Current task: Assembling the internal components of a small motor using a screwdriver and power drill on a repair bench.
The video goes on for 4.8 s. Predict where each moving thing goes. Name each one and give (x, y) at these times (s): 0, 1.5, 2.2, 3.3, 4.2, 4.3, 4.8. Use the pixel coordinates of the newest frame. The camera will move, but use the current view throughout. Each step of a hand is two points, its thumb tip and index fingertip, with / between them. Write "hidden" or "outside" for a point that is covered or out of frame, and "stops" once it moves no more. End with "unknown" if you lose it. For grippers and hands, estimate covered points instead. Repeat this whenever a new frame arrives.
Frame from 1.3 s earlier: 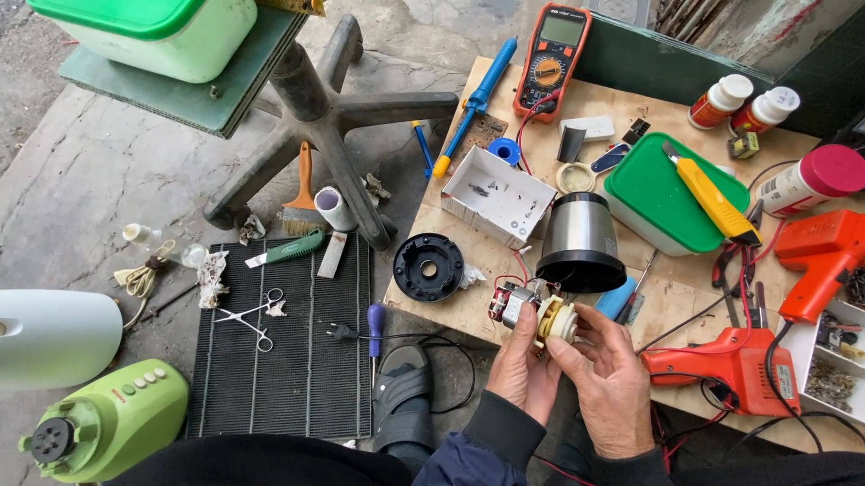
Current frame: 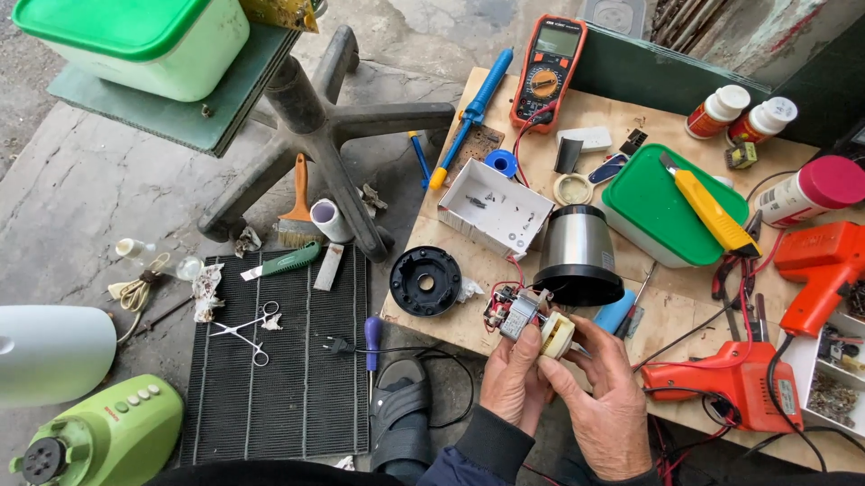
small electric motor assembly: (520, 313) (519, 309) (519, 321) (506, 324) (519, 298) (520, 299) (512, 296)
cream plastic gear cover: (557, 335) (551, 331) (551, 343) (535, 330) (547, 303) (548, 304) (539, 301)
left hand: (533, 327)/(548, 314) (520, 318)/(528, 312) (520, 327)/(536, 326) (495, 328)/(518, 316) (510, 302)/(541, 304) (513, 303)/(542, 302) (503, 301)/(537, 296)
right hand: (549, 364)/(573, 318) (556, 343)/(562, 313) (555, 353)/(566, 324) (595, 352)/(584, 337) (536, 335)/(524, 325) (535, 340)/(524, 330) (518, 358)/(513, 351)

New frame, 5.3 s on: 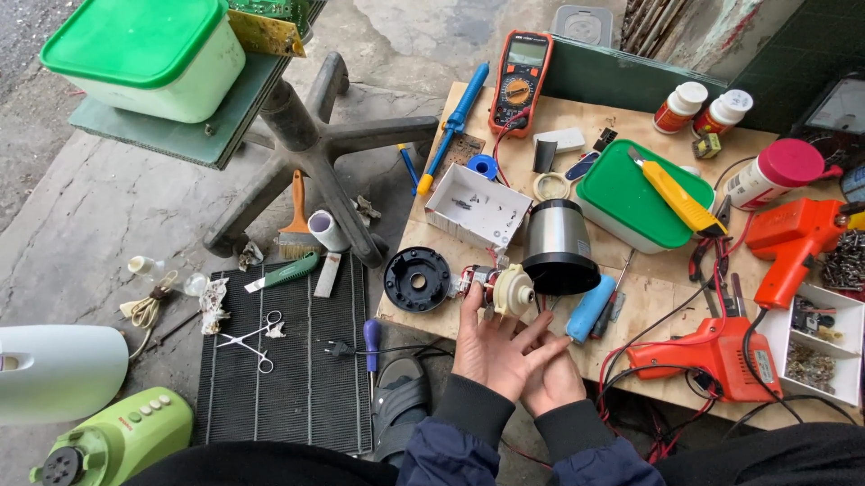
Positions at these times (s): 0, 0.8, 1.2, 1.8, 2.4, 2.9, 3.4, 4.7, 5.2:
small electric motor assembly: (487, 285) (481, 303) (477, 302) (475, 314) (466, 328) (468, 325) (481, 324) stops
cream plastic gear cover: (514, 290) (503, 309) (493, 308) (483, 311) (474, 326) (475, 323) stops
steel and black motor housing: (560, 247) (560, 247) (560, 247) (560, 247) (548, 250) (547, 253) (573, 264) (549, 255) (549, 255)
left hand: (476, 291)/(511, 289) (464, 295)/(503, 304) (459, 296)/(498, 309) (455, 308)/(494, 313) (444, 323)/(486, 329) (447, 320)/(489, 326) (460, 316)/(504, 324) stops
right hand: (515, 350)/(513, 344) (489, 202)/(478, 209) (489, 215)/(479, 224) (566, 296)/(556, 289) (539, 302)/(537, 295) (575, 283)/(593, 273) (587, 293)/(636, 269) unknown

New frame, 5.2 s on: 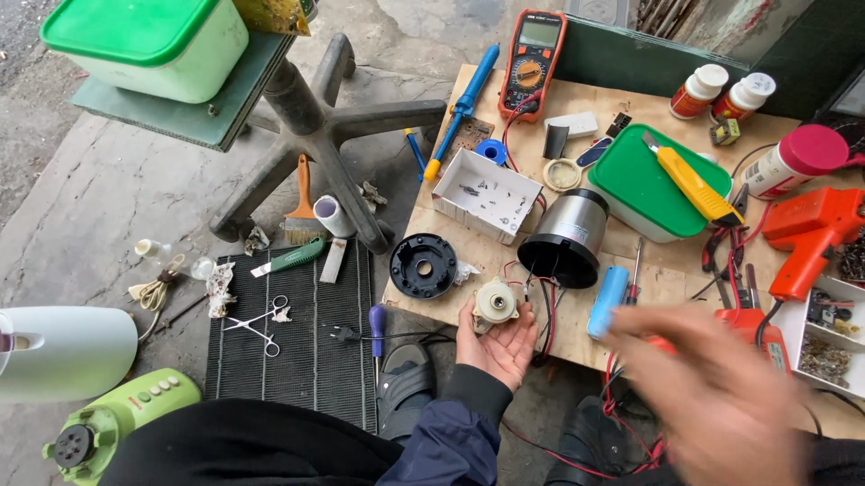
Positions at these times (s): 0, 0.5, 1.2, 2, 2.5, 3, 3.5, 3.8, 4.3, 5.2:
cream plastic gear cover: (496, 301) (507, 304) (508, 305) (560, 306) (568, 311) (575, 305) stops
left hand: (471, 298)/(518, 306) (476, 299)/(511, 296) (475, 300)/(509, 297) (465, 296)/(515, 304) (461, 292)/(512, 305) (465, 292)/(514, 309) (463, 288)/(511, 315) (455, 297)/(507, 324) (494, 325)/(466, 289) (506, 313)/(473, 275)
right hand: (614, 338)/(608, 323) (490, 324)/(512, 281) (490, 324)/(513, 291) (572, 299)/(560, 295) (527, 311)/(554, 276) (492, 321)/(498, 267) (496, 327)/(489, 276) (493, 321)/(494, 274) (488, 318)/(502, 274) (492, 300)/(498, 287)

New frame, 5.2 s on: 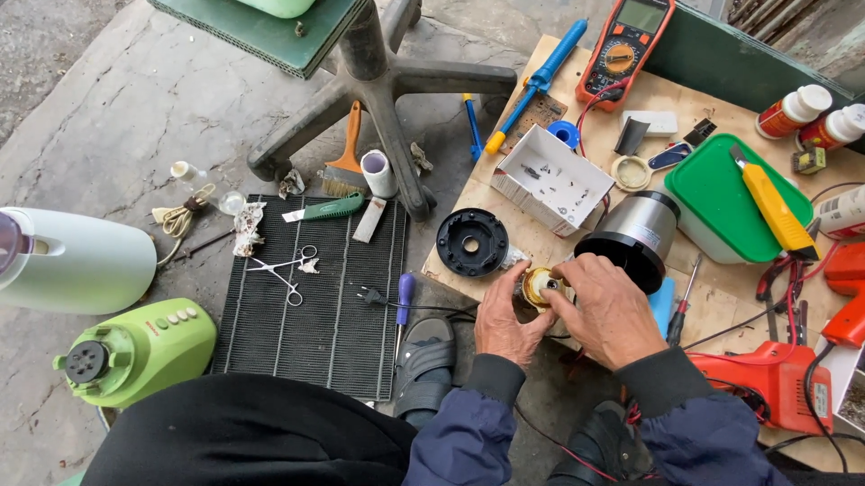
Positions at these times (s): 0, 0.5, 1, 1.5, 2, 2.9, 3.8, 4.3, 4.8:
right hand: (548, 291)/(556, 279) (540, 292)/(557, 287) (541, 290)/(561, 288) (539, 289)/(561, 288) (549, 262)/(567, 269) (553, 282)/(553, 273) (844, 279)/(829, 274) (841, 326)/(850, 263) (819, 322)/(848, 276)

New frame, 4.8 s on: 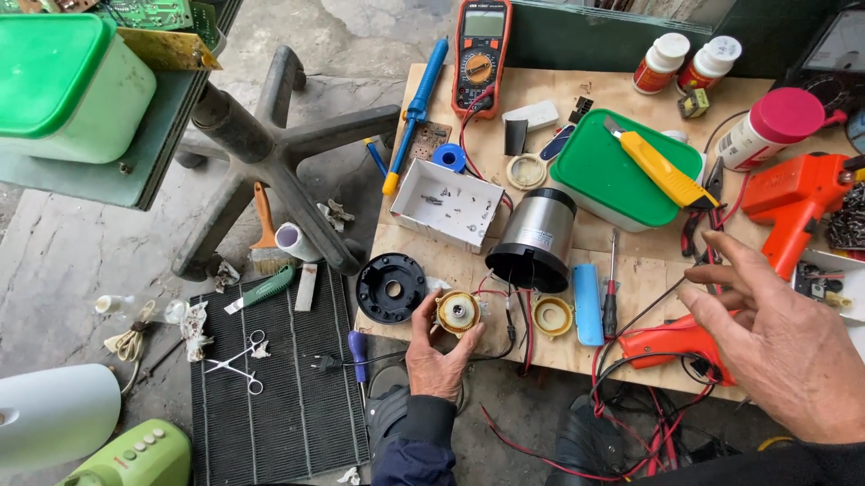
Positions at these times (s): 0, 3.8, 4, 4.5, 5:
small electric motor assembly: (456, 313) (460, 303) (465, 295) (465, 308) (462, 313)
orange and blue handled screwdriver: hidden outside outside (776, 259) (514, 339)
left hand: (479, 328)/(439, 293) (487, 306)/(436, 279) (489, 305)/(448, 276) (489, 319)/(449, 286) (486, 327)/(448, 293)
right hand: (688, 293)/(709, 235) outside outside outside (538, 338)/(555, 302)

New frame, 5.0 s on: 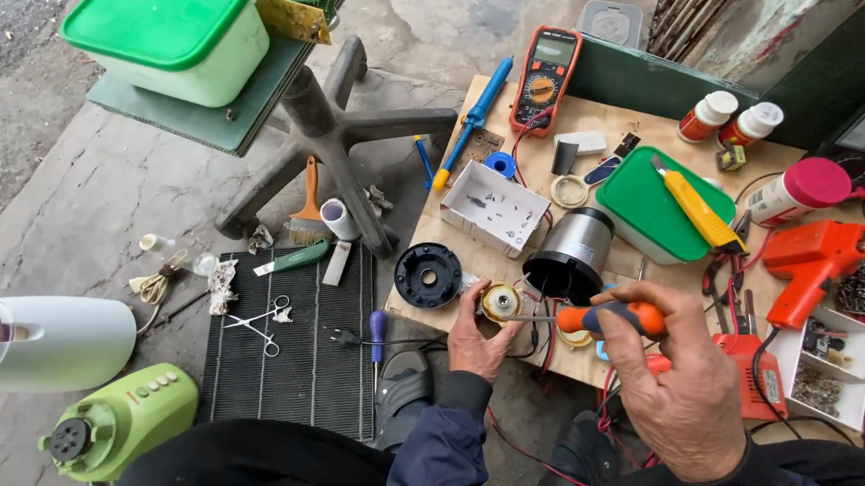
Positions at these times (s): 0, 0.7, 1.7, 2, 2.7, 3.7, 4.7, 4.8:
small electric motor assembly: (500, 304) (503, 303) (505, 304) (507, 303) (512, 306) stops
orange and blue handled screwdriver: (581, 319) (551, 309) (546, 307) (535, 306) (552, 304) (569, 299) (537, 297) (533, 296)
left hand: (521, 320)/(489, 283) (523, 319)/(492, 282) (525, 319)/(492, 281) (525, 318)/(494, 280) (527, 327)/(509, 276) (530, 323)/(515, 268) (534, 323)/(506, 274) (535, 321)/(507, 274)
right hand: (606, 319)/(625, 290) (564, 313)/(581, 283) (556, 310)/(572, 280) (549, 314)/(546, 285) (553, 300)/(546, 303) (609, 302)/(558, 292) (520, 272)/(565, 264) (536, 291)/(525, 254)

